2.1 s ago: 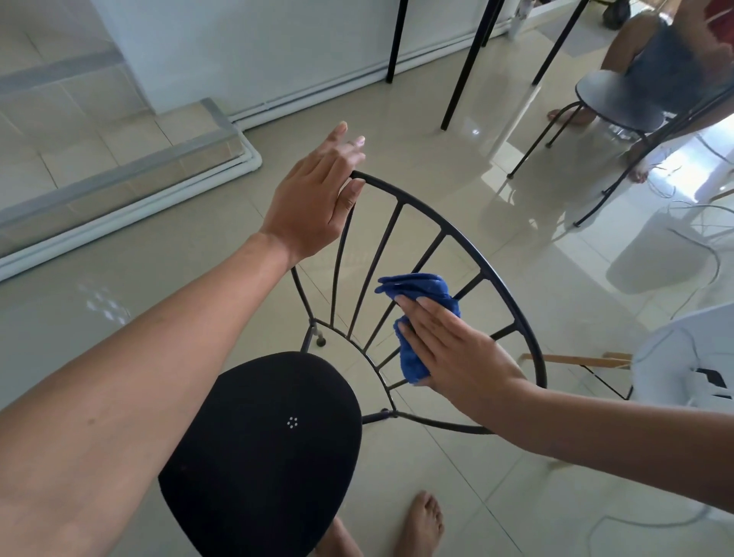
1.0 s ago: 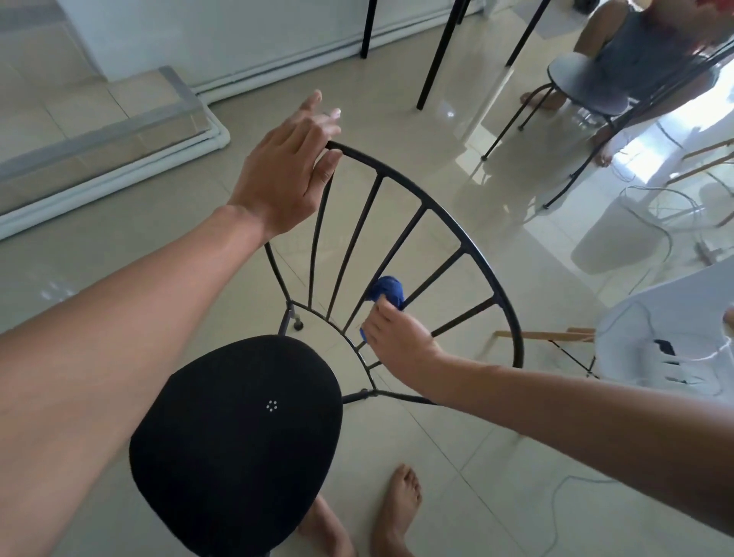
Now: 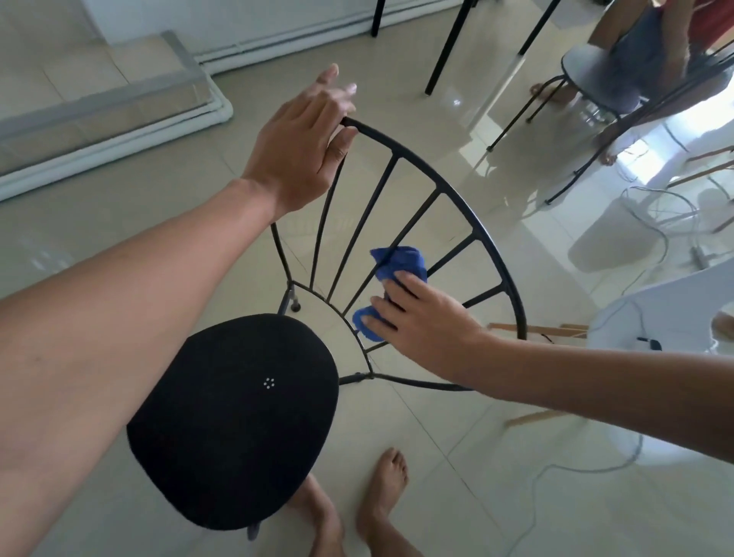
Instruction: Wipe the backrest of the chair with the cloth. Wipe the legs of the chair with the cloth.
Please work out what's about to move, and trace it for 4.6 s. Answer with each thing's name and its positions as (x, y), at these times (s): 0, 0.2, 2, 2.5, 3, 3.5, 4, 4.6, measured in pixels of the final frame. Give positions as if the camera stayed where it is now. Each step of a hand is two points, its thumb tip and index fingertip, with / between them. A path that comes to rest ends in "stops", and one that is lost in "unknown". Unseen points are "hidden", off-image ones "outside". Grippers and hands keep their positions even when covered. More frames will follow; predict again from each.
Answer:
blue cloth: (392, 283) (395, 325) hidden (373, 394) (311, 365) (294, 373) (262, 355) (199, 362)
left hand: (351, 125)/(343, 110) (349, 126)/(341, 112) (349, 132)/(334, 119) (272, 238)/(240, 194) (225, 438)/(187, 426) (231, 446)/(203, 429) (230, 447)/(209, 430) (232, 447)/(209, 427)
right hand: (405, 321)/(379, 302) (411, 362)/(381, 338) unknown

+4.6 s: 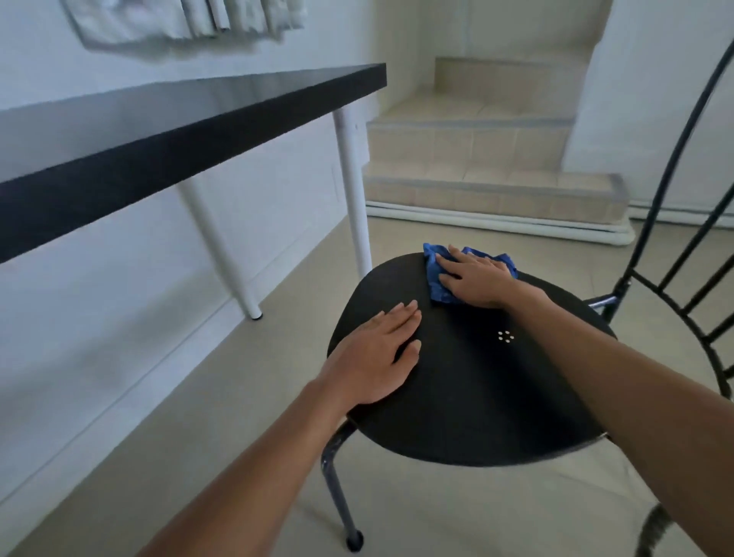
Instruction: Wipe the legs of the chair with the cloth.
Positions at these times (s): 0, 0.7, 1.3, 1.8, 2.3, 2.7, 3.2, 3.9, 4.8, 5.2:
blue cloth: (461, 271) (411, 276) (532, 293) (474, 365) (496, 364) (448, 433) (374, 424) (379, 396) (359, 376) (343, 417)
left hand: (416, 337)/(419, 302) (422, 351)/(416, 310) (399, 325)/(392, 294) (391, 312)/(395, 288) (391, 315)/(394, 291) (387, 332)/(394, 307) (367, 339)/(377, 309) (356, 308)/(370, 314) (393, 395)/(400, 349) (349, 430)/(330, 384)
right hand: (441, 274)/(437, 253) (394, 285)/(389, 267) (505, 293)/(502, 270) (446, 369)/(437, 334) (463, 367)/(459, 331) (418, 442)/(411, 402) (364, 441)/(340, 411) (354, 384)/(352, 355) (457, 375)/(460, 339) (401, 369)/(395, 335)

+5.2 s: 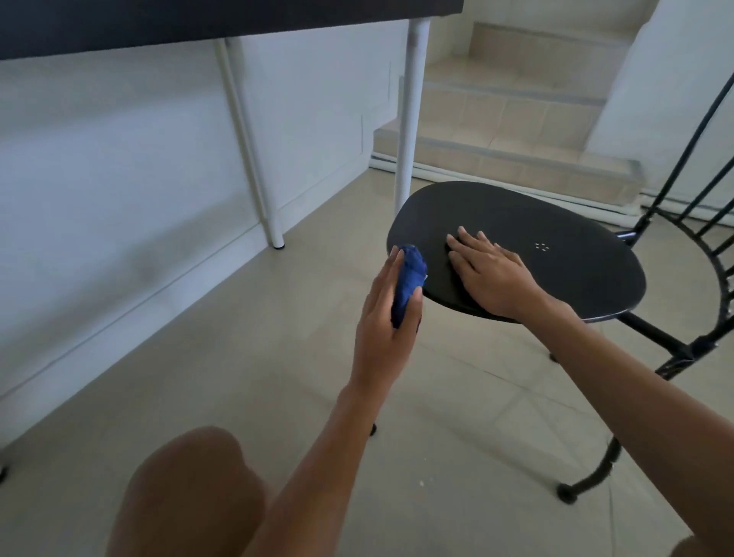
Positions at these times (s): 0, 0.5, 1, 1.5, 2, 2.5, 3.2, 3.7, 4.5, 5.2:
blue cloth: (407, 281) (404, 285) (393, 307) (381, 356) (378, 377) (390, 306) (379, 322) (379, 369) (458, 211) (520, 276)
left hand: (412, 291)/(398, 256) (429, 289)/(406, 253) (404, 314)/(387, 284) (388, 362)/(373, 331) (382, 381)/(379, 356) (398, 320)/(381, 292) (391, 331)/(367, 304) (381, 371)/(372, 348) (482, 191)/(476, 191) (509, 190)/(495, 170)
right hand: (455, 256)/(448, 233) (455, 257)/(448, 234) (454, 256)/(448, 232) (454, 254)/(448, 232) (452, 252)/(448, 231) (452, 251)/(447, 231) (452, 253)/(445, 233) (451, 252)/(445, 233) (513, 231)/(496, 221) (590, 234)/(582, 221)

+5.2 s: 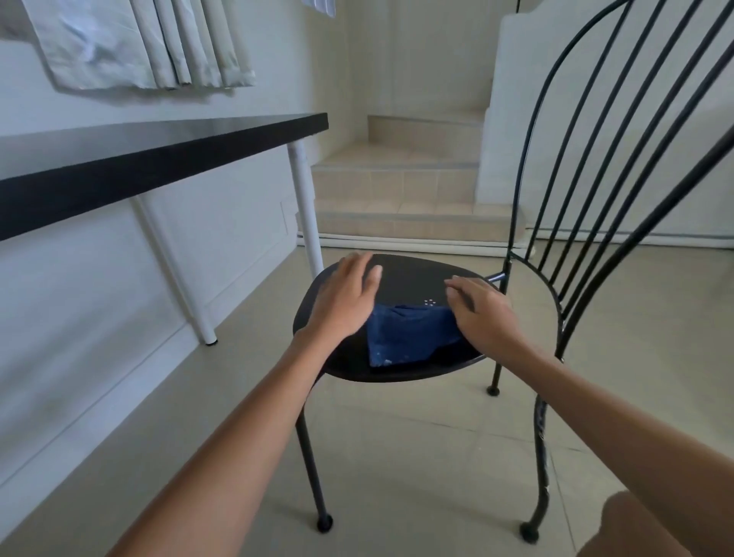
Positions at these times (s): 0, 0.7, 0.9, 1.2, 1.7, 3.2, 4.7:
blue cloth: (411, 334) (429, 337) (478, 358) (531, 373) (546, 353) (538, 421) (536, 485)
left hand: (379, 266)/(370, 250) (381, 301)/(372, 286) (415, 307)/(407, 292) (430, 304)/(421, 293) stops
right hand: (451, 290)/(446, 279) (428, 338)/(428, 321) (476, 365)/(473, 337) (554, 391)/(511, 364) (553, 371)/(583, 335) (524, 425)/(523, 435) (531, 482)/(531, 461)

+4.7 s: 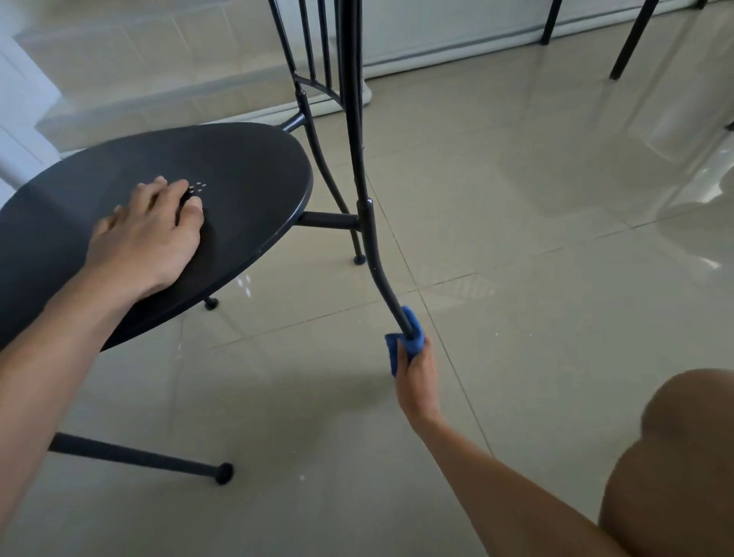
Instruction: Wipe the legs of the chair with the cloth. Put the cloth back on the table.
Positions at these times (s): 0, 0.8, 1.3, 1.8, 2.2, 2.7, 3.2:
blue cloth: (406, 339) (356, 230) (257, 161) outside hidden hidden hidden
left hand: (192, 196)/(183, 180) (190, 198)/(187, 183) (178, 215)/(192, 198) outside/(14, 42) unknown
right hand: (400, 340)/(396, 320) (347, 214)/(395, 174) (186, 178)/(255, 93) outside unknown

